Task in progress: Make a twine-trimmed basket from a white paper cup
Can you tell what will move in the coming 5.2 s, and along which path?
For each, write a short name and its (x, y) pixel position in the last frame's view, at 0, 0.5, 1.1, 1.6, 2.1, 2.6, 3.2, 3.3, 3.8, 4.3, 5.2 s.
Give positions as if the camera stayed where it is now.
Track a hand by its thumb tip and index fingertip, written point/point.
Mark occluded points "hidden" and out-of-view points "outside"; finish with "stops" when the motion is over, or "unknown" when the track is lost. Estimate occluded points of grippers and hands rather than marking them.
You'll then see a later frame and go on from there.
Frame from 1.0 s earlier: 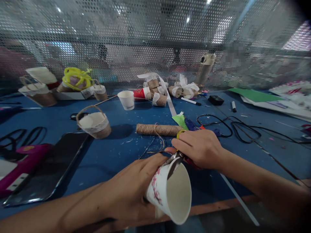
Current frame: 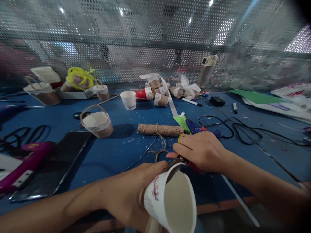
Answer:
white paper cup with pink print: (171, 201) (172, 204) (166, 169) (167, 169) (166, 169) (166, 172) (166, 176) (166, 176) (167, 164) (166, 167) (167, 182)
scissors with red and yellow handles: (180, 160) (179, 164) (188, 154) (187, 154) (187, 156) (187, 157) (187, 160) (186, 160) (191, 157) (188, 156) (187, 160)
left hand: outside/(177, 189) outside/(180, 188) (169, 201)/(167, 145) (164, 197)/(170, 151) (168, 202)/(172, 164) (167, 212)/(179, 164) (166, 219)/(182, 166) (167, 222)/(184, 167) (171, 203)/(169, 147) (169, 191)/(170, 153) (169, 220)/(179, 164)
right hand: (170, 157)/(180, 152) (174, 154)/(174, 154) (184, 144)/(178, 148) (183, 145)/(175, 147) (182, 146)/(177, 148) (181, 148)/(178, 150) (180, 148)/(177, 148) (180, 149)/(176, 148) (184, 145)/(183, 150) (183, 146)/(179, 147) (182, 147)/(180, 151)

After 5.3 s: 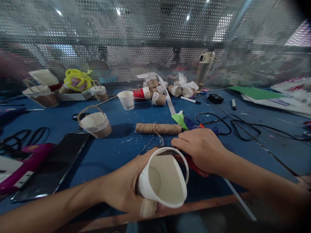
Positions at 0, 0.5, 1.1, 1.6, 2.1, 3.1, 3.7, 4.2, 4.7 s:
white paper cup with pink print: (162, 180) (163, 188) (162, 162) (163, 175) (165, 182) (163, 170) (159, 163) (159, 166) (162, 177)
left hand: (162, 229)/(177, 162) outside/(179, 177) (161, 187)/(163, 142) (163, 209)/(173, 149) (165, 214)/(180, 158) (165, 217)/(173, 155) (165, 186)/(168, 149) (164, 190)/(173, 155) (163, 206)/(171, 169)
right hand: (178, 146)/(176, 149) (179, 149)/(178, 154) (185, 142)/(180, 147) (185, 140)/(180, 146) (183, 142)/(180, 148) (186, 145)/(180, 150) (186, 144)/(179, 147) (184, 144)/(178, 148) (179, 147)/(177, 150)

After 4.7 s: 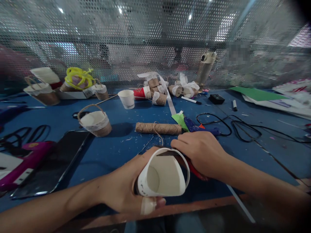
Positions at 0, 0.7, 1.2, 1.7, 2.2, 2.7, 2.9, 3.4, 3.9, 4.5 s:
white paper cup with pink print: (161, 177) (161, 183) (161, 181) (161, 172) (161, 173) (160, 177) (161, 179) (160, 183) (162, 169) (161, 170)
left hand: (161, 206)/(170, 169) (156, 219)/(175, 181) (161, 232)/(177, 176) (165, 198)/(170, 152) (163, 199)/(173, 158) (162, 210)/(173, 167) (163, 213)/(174, 168) (159, 224)/(178, 186) (162, 214)/(169, 157) (164, 200)/(168, 165)
right hand: (178, 147)/(176, 150) (177, 151)/(177, 154) (179, 152)/(180, 156) (181, 147)/(178, 150) (178, 148)/(177, 149) (178, 148)/(179, 151) (177, 149)/(178, 151) (177, 150)/(179, 154) (181, 147)/(183, 153) (179, 147)/(182, 153)

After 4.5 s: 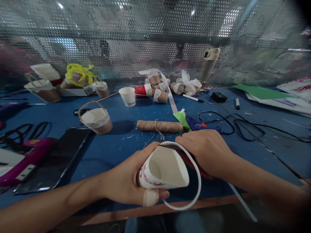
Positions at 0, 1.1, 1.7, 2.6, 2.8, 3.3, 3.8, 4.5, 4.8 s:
white paper cup with pink print: (162, 168) (164, 183) (166, 189) (155, 147) (156, 147) (162, 161) (156, 146) (164, 176) (164, 166)
scissors with red and yellow handles: (185, 155) (182, 160) (178, 161) (191, 157) (193, 147) (188, 136) (190, 136) (187, 145) (191, 139)
left hand: (166, 198)/(170, 163) outside/(177, 183) outside/(176, 197) (161, 162)/(162, 141) (162, 161)/(163, 142) (164, 176)/(171, 141) (167, 162)/(163, 135) (162, 181)/(166, 153) (161, 176)/(165, 146)
right hand: (181, 146)/(183, 151) (177, 149)/(178, 153) (175, 151)/(176, 156) (177, 154)/(175, 158) (176, 148)/(178, 156) (170, 146)/(176, 150) (171, 141)/(174, 147) (177, 143)/(172, 141) (175, 139)/(173, 143)

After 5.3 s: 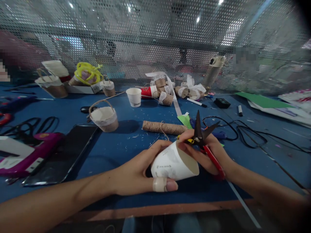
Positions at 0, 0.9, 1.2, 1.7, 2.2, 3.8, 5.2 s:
white paper cup with pink print: (174, 162) (171, 156) (167, 146) (173, 163) (165, 155) (171, 182) (167, 164)
scissors with red and yellow handles: (200, 140) (198, 135) (199, 134) (204, 136) (195, 146) (194, 151) (200, 159)
left hand: (179, 191)/(178, 153) (177, 177)/(179, 156) (176, 166)/(173, 140) (179, 191)/(180, 156) (168, 166)/(163, 133) (159, 161)/(167, 154) (159, 147)/(166, 140)
right hand: (181, 145)/(181, 146) (181, 142)/(178, 138) (181, 139)/(180, 136) (183, 143)/(183, 137) (187, 147)/(181, 139) (185, 148)/(181, 138) (192, 151)/(185, 147)

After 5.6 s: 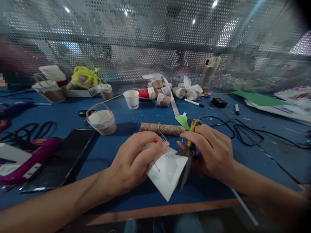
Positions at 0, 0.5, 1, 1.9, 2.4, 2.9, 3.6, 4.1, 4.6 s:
white paper cup with pink print: (167, 170) (170, 171) (171, 175) (172, 181) (172, 184) (173, 186) (173, 187) (171, 184) (171, 181)
left hand: (156, 154)/(167, 146) (156, 156)/(167, 150) (157, 159)/(167, 152) (161, 162)/(169, 156) (161, 163)/(171, 158) (161, 168)/(172, 160) (166, 182)/(176, 163) (166, 190)/(176, 166) (162, 197)/(173, 171)
right hand: (186, 142)/(182, 137) (183, 141)/(181, 137) (180, 143)/(184, 140) (179, 147)/(186, 144) (178, 149)/(185, 143) (180, 147)/(185, 143) (182, 144)/(183, 143) (181, 145)/(183, 142) (184, 143)/(182, 143)

